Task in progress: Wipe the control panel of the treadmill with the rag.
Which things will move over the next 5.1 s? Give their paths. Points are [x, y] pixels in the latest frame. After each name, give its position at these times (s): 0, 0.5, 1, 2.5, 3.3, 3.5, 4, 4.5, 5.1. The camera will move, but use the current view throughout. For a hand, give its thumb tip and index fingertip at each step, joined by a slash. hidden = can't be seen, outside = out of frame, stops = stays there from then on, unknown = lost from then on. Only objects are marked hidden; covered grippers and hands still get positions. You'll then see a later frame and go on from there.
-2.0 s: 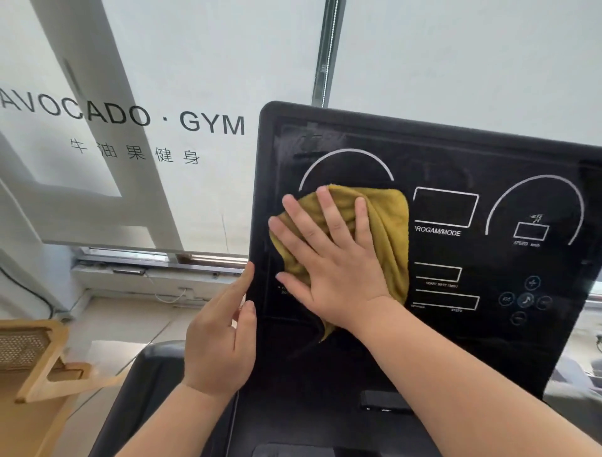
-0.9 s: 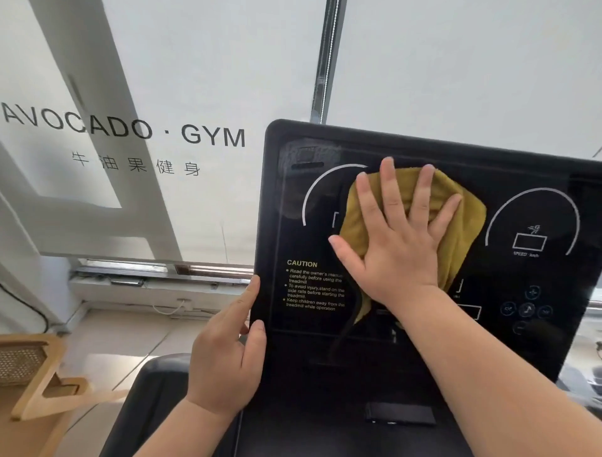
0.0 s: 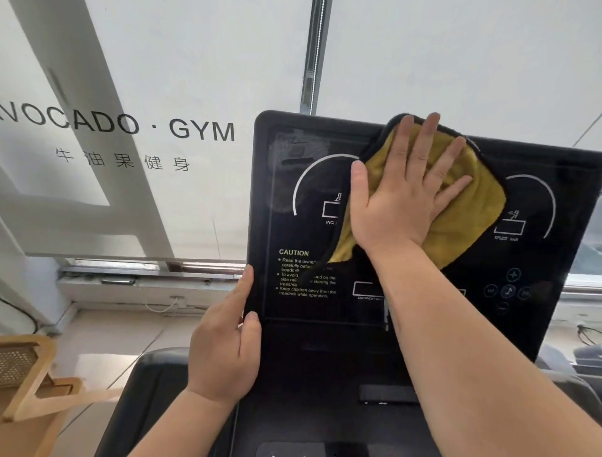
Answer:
yellow and gray rag: [437, 198] [393, 196] [385, 216] [464, 298] [485, 283] [565, 244] [531, 285] [508, 358] [519, 386]
left hand: [249, 310]/[248, 264] [247, 309]/[249, 263] [251, 311]/[252, 261] [336, 356]/[329, 301] [389, 352]/[383, 296] [389, 349]/[381, 295] [386, 348]/[381, 295] [371, 386]/[361, 334] [342, 419]/[328, 357]
right hand: [359, 160]/[410, 120] [311, 197]/[335, 142] [291, 200]/[326, 149] [388, 305]/[413, 256] [418, 318]/[418, 270] [485, 253]/[512, 203] [454, 286]/[476, 238] [419, 345]/[431, 302] [452, 386]/[451, 344]

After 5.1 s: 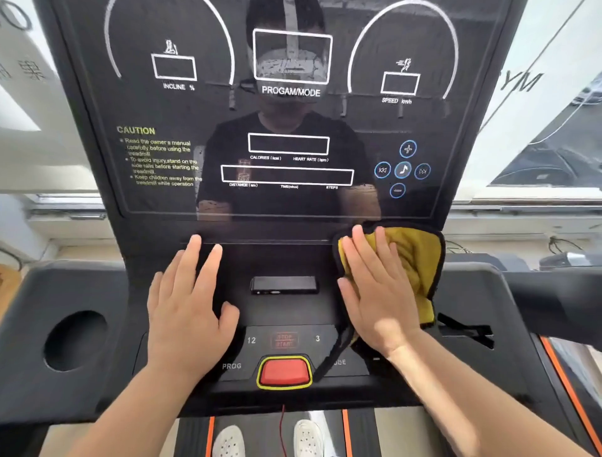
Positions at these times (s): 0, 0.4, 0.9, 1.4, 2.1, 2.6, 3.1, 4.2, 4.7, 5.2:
yellow and gray rag: [406, 269] [357, 269] [300, 277] [289, 284] [301, 281] [364, 282] [380, 175] [373, 242] [392, 283] [416, 175]
left hand: [224, 306]/[214, 252] [208, 314]/[202, 258] [183, 313]/[184, 255] [177, 312]/[177, 254] [207, 307]/[204, 246] [243, 292]/[240, 232] [274, 282]/[260, 226] [352, 183]/[367, 174] [368, 203]/[372, 181] [344, 155]/[339, 150]
right hand: [344, 274]/[348, 235] [301, 263]/[307, 235] [219, 283]/[230, 236] [279, 276]/[299, 238] [301, 281]/[299, 246] [355, 287]/[362, 242] [334, 183]/[360, 123] [417, 191]/[401, 177] [414, 193]/[404, 196] [375, 162]/[422, 101]

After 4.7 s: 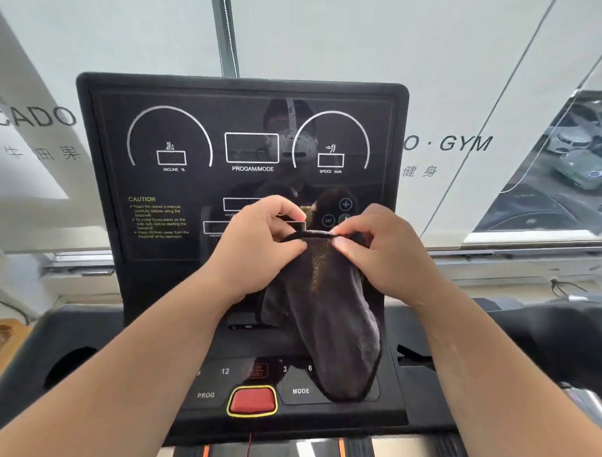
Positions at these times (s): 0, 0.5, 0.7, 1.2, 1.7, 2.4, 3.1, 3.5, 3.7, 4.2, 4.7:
yellow and gray rag: [325, 306] [353, 224] [351, 194] [358, 219] [326, 172] [307, 152] [293, 144] [312, 209] [320, 159] [255, 201] [235, 140]
left hand: [303, 244]/[302, 228] [290, 211]/[287, 207] [261, 222]/[249, 184] [242, 239]/[230, 195] [247, 240]/[228, 197] [227, 241]/[201, 194] [221, 252]/[202, 202] [202, 256]/[188, 206] [185, 252]/[156, 211] [164, 268]/[146, 230] [120, 282]/[131, 250]
right hand: [338, 236]/[330, 239] [321, 215]/[350, 170] [306, 187]/[345, 141] [308, 230]/[338, 173] [267, 181]/[306, 120] [244, 159]/[283, 96] [228, 143]/[266, 80] [265, 221]/[279, 163] [265, 157]/[302, 98] [204, 217]/[212, 159] [180, 138]/[218, 72]

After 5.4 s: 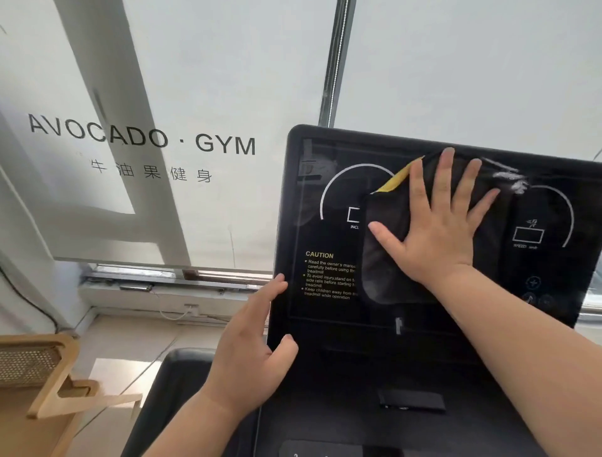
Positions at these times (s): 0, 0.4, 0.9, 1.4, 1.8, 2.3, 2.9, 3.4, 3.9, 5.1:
yellow and gray rag: [433, 226] [339, 237] [397, 215] [325, 317] [414, 336] [332, 321] [469, 338] [499, 291] [537, 349] [462, 352]
left hand: [289, 338]/[293, 287] [279, 344]/[287, 341] [276, 356]/[279, 349] [257, 360]/[259, 334] [274, 365]/[279, 315] [268, 367]/[264, 317] [362, 389]/[351, 338] [398, 406]/[380, 358] [416, 406]/[405, 356] [357, 425]/[337, 369]
right hand: [371, 221]/[417, 162] [280, 253]/[292, 188] [331, 209]/[379, 147] [272, 329]/[291, 269] [358, 350]/[383, 287] [282, 341]/[292, 284] [411, 351]/[429, 298] [442, 288]/[479, 229] [483, 363]/[503, 298] [399, 382]/[419, 306]

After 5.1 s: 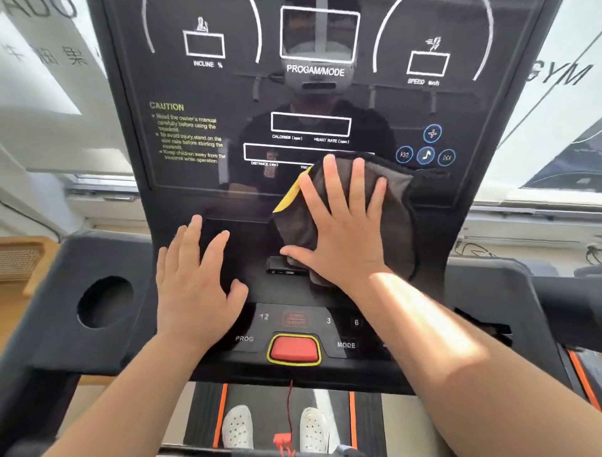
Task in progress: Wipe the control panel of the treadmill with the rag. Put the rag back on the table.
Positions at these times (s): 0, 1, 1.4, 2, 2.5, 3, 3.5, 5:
yellow and gray rag: [350, 219] [323, 268] [313, 298] [167, 383] outside outside hidden hidden
left hand: [233, 285]/[221, 239] [331, 274]/[331, 257] [275, 277]/[285, 263] [87, 356]/[95, 351] outside outside unknown
right hand: [284, 250]/[307, 172] [340, 261]/[333, 246] [340, 273]/[346, 255] [247, 340]/[251, 340] [90, 417]/[85, 379] outside outside unknown

